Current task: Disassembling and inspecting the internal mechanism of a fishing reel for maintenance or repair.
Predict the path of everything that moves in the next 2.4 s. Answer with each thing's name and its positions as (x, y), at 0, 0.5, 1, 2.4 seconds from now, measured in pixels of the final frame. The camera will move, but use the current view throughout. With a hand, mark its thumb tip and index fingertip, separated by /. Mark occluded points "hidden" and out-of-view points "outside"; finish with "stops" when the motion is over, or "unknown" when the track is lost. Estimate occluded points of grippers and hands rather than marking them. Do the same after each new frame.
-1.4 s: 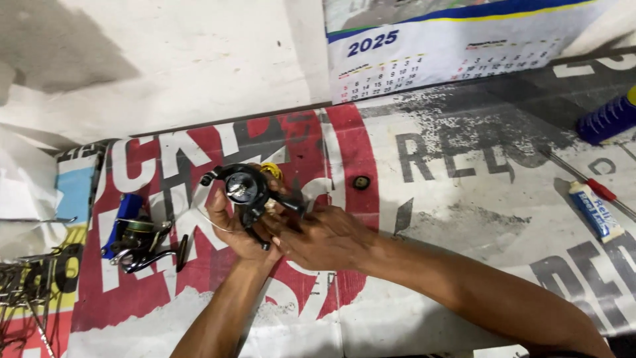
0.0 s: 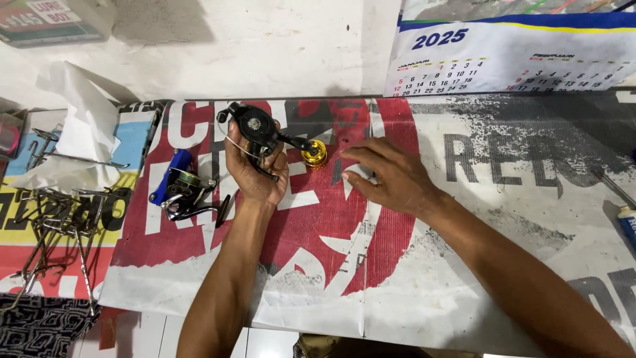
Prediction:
black fishing reel body: (257, 131) (270, 139) (272, 136) (297, 145)
gold reel spool: (314, 153) (313, 155) (339, 151) hidden
left hand: (231, 123)/(266, 124) (247, 126)/(275, 126) (253, 130)/(281, 128) (283, 132)/(292, 127)
right hand: (350, 170)/(343, 153) (314, 170)/(317, 169) (335, 172)/(326, 136) (331, 152)/(322, 114)

